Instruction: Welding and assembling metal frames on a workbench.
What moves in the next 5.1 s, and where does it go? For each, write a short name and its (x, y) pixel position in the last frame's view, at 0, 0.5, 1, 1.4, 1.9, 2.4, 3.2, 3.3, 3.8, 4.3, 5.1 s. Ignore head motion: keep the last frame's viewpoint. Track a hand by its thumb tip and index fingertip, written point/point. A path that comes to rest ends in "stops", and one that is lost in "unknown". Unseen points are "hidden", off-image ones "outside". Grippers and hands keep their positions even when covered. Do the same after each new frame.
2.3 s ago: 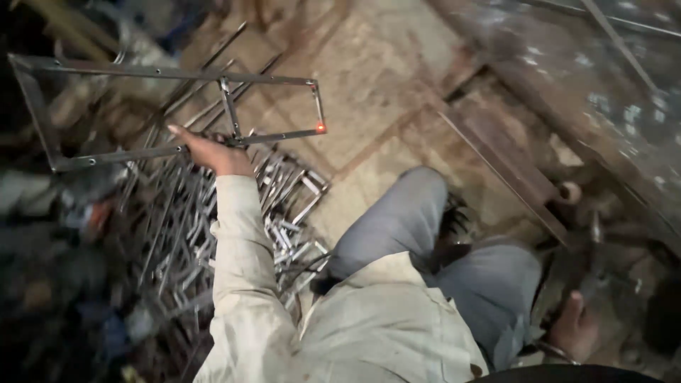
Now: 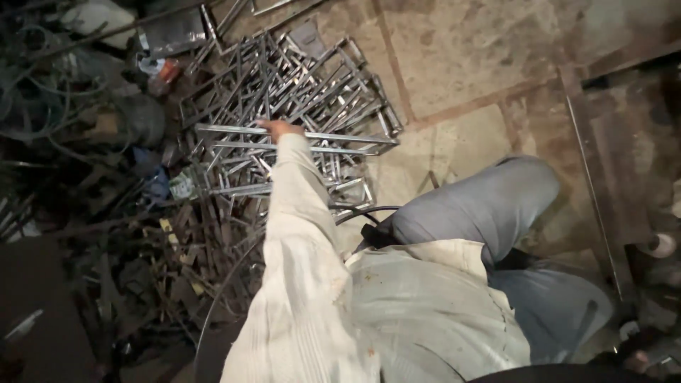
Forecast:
MIG welding torch: hidden (627, 334) outside outside outside outside outside outside outside outside outside
left hand: (301, 142)/(290, 131) (269, 133)/(262, 149) outside outside outside outside outside outside outside outside outside
right hand: (596, 342)/(591, 346) (608, 359)/(597, 371) outside outside outside outside outside outside outside outside outside

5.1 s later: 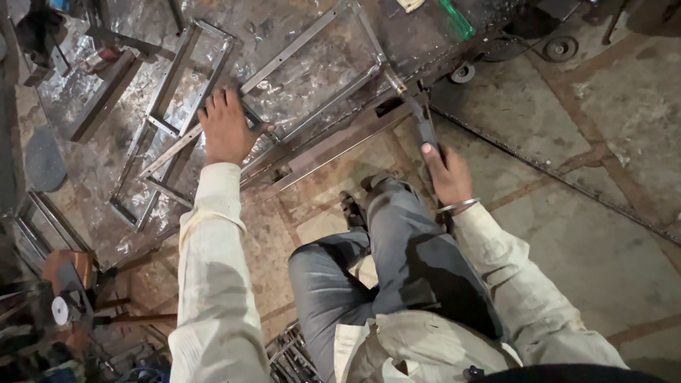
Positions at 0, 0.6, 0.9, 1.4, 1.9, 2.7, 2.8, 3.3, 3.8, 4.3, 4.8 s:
MIG welding torch: (422, 124) (418, 122) (419, 122) (420, 122) (418, 123) (420, 124) (420, 124) (430, 121) (421, 106) (399, 66) (395, 65)
right hand: (428, 147)/(430, 153) (423, 143)/(423, 160) (423, 143)/(424, 160) (426, 144)/(426, 162) (424, 144)/(425, 159) (425, 145)/(427, 161) (425, 145)/(427, 161) (431, 143)/(427, 155) (425, 132)/(427, 138) (404, 94)/(405, 106) (401, 93)/(398, 110)

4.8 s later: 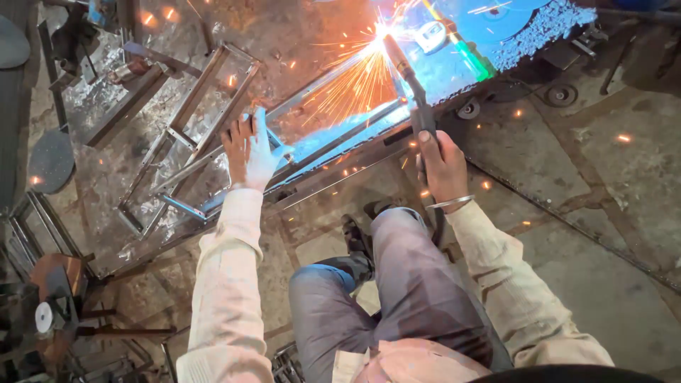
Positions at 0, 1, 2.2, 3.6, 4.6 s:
rectangular steel frame with crossbar: (279, 139) (277, 138) (279, 138) (293, 131) (306, 127)
MIG welding torch: (420, 109) (419, 107) (423, 112) (497, 168) (488, 163)
left hand: (292, 152)/(258, 109) (292, 148)/(257, 108) (295, 146)/(262, 108) (278, 109)/(277, 106) (272, 163)/(280, 167)
right hand: (425, 133)/(419, 149) (424, 131)/(420, 151) (425, 135)/(422, 148) (503, 191)/(490, 202) (497, 186)/(486, 197)

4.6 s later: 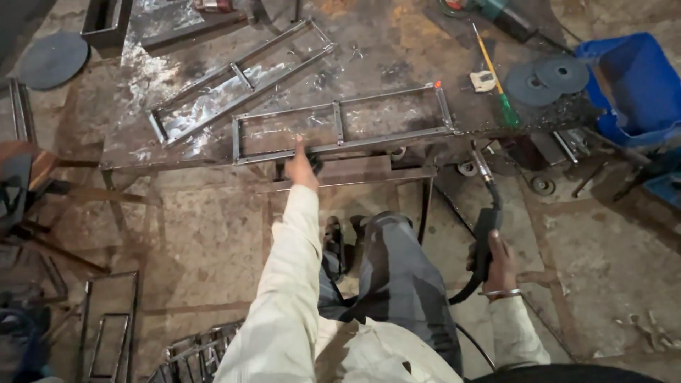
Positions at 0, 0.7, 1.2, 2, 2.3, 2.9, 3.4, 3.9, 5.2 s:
rectangular steel frame with crossbar: (339, 123) (347, 43) (340, 109) (354, 197) (353, 197) (358, 198) (359, 198) (361, 196) (534, 206)
MIG welding torch: (493, 211) (479, 220) (445, 223) (437, 208) stops
left hand: (297, 142)/(299, 150) (264, 3)/(279, 20) (246, 106)/(262, 129) (262, 183)/(279, 207) (260, 188)/(277, 210) (262, 189)/(281, 215) (262, 188)/(279, 212) (262, 187)/(280, 211) (628, 286)/(620, 273)
right hand: (495, 232)/(481, 238) (486, 239)/(473, 242) (449, 238)/(445, 252) (436, 227)/(448, 240) (436, 225)/(447, 237) (435, 222)/(438, 228) (435, 223)/(443, 225) (435, 224)/(443, 227) (439, 225)/(452, 228)

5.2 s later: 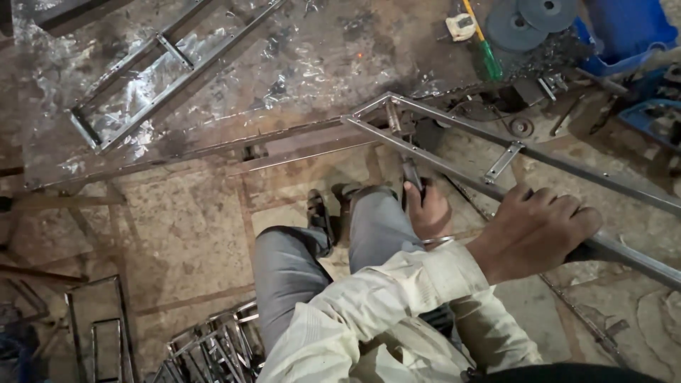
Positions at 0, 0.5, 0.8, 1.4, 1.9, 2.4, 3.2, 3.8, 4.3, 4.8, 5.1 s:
rectangular steel frame with crossbar: (503, 163) (501, 159) (505, 151) (502, 156) (501, 155) (501, 150) (501, 146) (288, 55) (278, 117) (288, 108) (224, 87)
MIG welding torch: (408, 166) (409, 166) (409, 169) (409, 160) (408, 161) (408, 162) (407, 160) (447, 178) (434, 182) stops
left hand: (589, 233)/(582, 221) (589, 230)/(581, 218) (581, 218)/(578, 209) (584, 222)/(583, 212) (579, 220)/(581, 216) (582, 212)/(586, 206) (582, 203)/(580, 196) (182, 64)/(177, 54) (216, 151)/(230, 141) (286, 125)/(286, 126) (226, 88)/(203, 94)
right hand: (408, 187)/(421, 188) (409, 187)/(425, 195) (407, 193)/(419, 186) (410, 178)/(420, 175) (409, 178)/(420, 176) (408, 180)/(419, 176) (408, 181)/(421, 175) (445, 198)/(445, 201) (435, 201)/(437, 212) stops

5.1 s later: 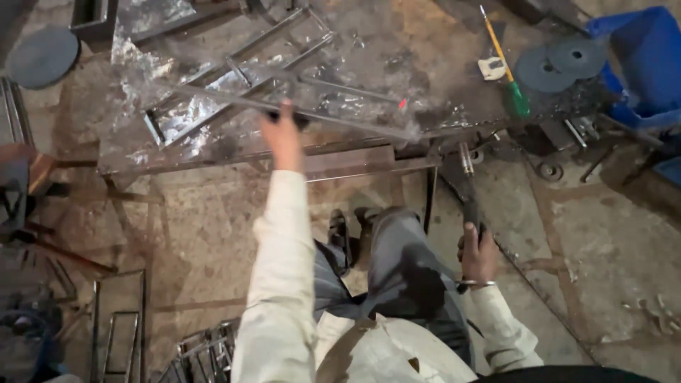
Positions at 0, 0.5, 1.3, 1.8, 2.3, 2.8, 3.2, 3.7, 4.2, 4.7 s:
rectangular steel frame with crossbar: (285, 94) (322, 88) (363, 95) (350, 101) (346, 103) (340, 101) stops
MIG welding torch: (470, 204) (478, 207) (472, 204) (478, 208) (492, 164) (494, 148) stops
left hand: (287, 95)/(266, 99) (345, 56)/(315, 52) (347, 72)/(327, 72) (305, 68)/(320, 70) (312, 61)/(320, 63) (305, 61)/(313, 66) (306, 64)/(313, 65) stops
right hand: (470, 222)/(468, 234) (477, 226)/(475, 232) (473, 225)/(467, 230) (478, 225)/(472, 227) (490, 191)/(482, 195) (489, 172)/(483, 176) (490, 170)/(479, 176) stops

